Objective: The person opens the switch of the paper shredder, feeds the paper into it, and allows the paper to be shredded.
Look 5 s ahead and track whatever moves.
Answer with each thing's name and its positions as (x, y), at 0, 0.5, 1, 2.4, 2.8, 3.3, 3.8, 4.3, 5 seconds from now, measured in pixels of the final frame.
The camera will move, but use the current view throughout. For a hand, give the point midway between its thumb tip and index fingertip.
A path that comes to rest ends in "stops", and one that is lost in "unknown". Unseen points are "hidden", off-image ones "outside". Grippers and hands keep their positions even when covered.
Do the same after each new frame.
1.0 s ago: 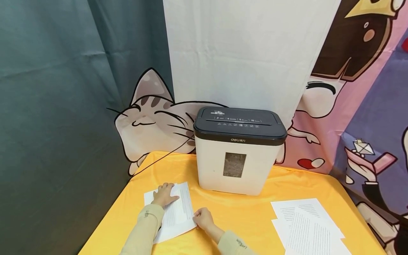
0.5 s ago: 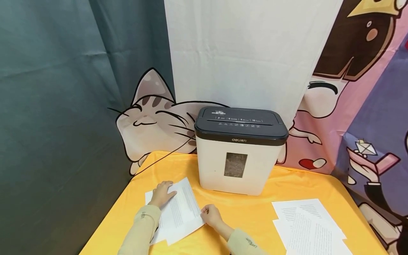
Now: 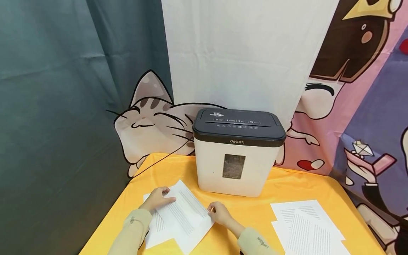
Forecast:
printed white paper sheet: (184, 215) (190, 218) (194, 220) (207, 198) (216, 200) (223, 206) (224, 206) (224, 203) (230, 195)
left hand: (171, 197) (177, 206) (180, 207) (185, 195) (194, 197) (202, 202) (204, 208) (203, 205) (204, 196)
right hand: (208, 216) (214, 215) (220, 216) (230, 203) (235, 205) (238, 208) (240, 207) (241, 207) (252, 200)

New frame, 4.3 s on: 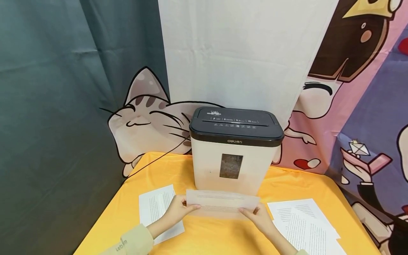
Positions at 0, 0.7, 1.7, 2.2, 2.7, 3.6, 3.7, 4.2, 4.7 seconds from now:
printed white paper sheet: (221, 204) (228, 196) (235, 164) (239, 144) (244, 123) (241, 113) stops
left hand: (200, 206) (202, 197) (202, 162) (207, 142) (214, 120) (216, 108) (215, 109) (210, 115) (214, 111)
right hand: (239, 207) (250, 201) (268, 170) (274, 149) (277, 126) (268, 115) stops

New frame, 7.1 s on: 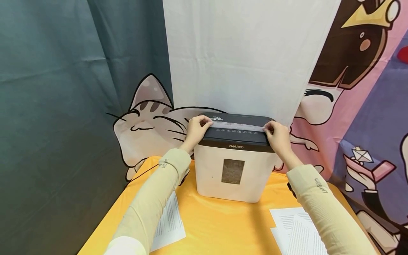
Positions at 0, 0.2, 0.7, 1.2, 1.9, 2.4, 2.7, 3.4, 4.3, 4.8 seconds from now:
left hand: (212, 122) (212, 122) (211, 122) (207, 126) (198, 143) (184, 160) (178, 170) (167, 187) (157, 198) (154, 203)
right hand: (265, 129) (265, 129) (264, 130) (264, 133) (262, 146) (254, 163) (244, 173) (217, 199) (197, 226) (195, 231)

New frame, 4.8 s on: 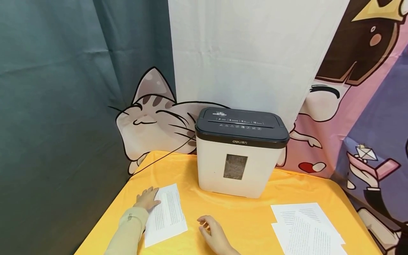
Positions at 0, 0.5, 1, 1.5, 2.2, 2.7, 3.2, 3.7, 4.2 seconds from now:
printed white paper sheet: (164, 214) (167, 216) (167, 217) (173, 208) (186, 204) (197, 200) (211, 199) (218, 202) (222, 201)
left hand: (157, 197) (155, 201) (149, 200) (150, 201) (162, 199) (171, 197) (186, 199) (195, 201) (202, 203)
right hand: (197, 226) (200, 223) (205, 221) (213, 215) (218, 206) (217, 206) (222, 206) (232, 208) (236, 206)

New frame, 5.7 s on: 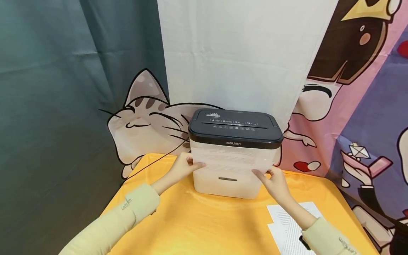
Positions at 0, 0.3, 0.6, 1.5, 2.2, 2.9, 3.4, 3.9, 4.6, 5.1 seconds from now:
printed white paper sheet: (231, 163) (233, 147) (234, 138) (238, 108) (239, 108) (236, 111) stops
left hand: (204, 165) (204, 148) (207, 139) (211, 106) (214, 107) (212, 108) (213, 113) (211, 113) stops
right hand: (255, 173) (258, 157) (261, 148) (264, 112) (263, 110) (260, 112) (260, 116) (259, 118) (262, 120) (262, 121)

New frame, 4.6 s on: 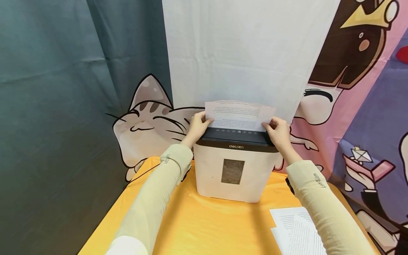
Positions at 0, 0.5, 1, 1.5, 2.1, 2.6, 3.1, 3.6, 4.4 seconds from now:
printed white paper sheet: (238, 116) (239, 117) (239, 118) (238, 118) (238, 117) (238, 119) (237, 121) (237, 126) hidden

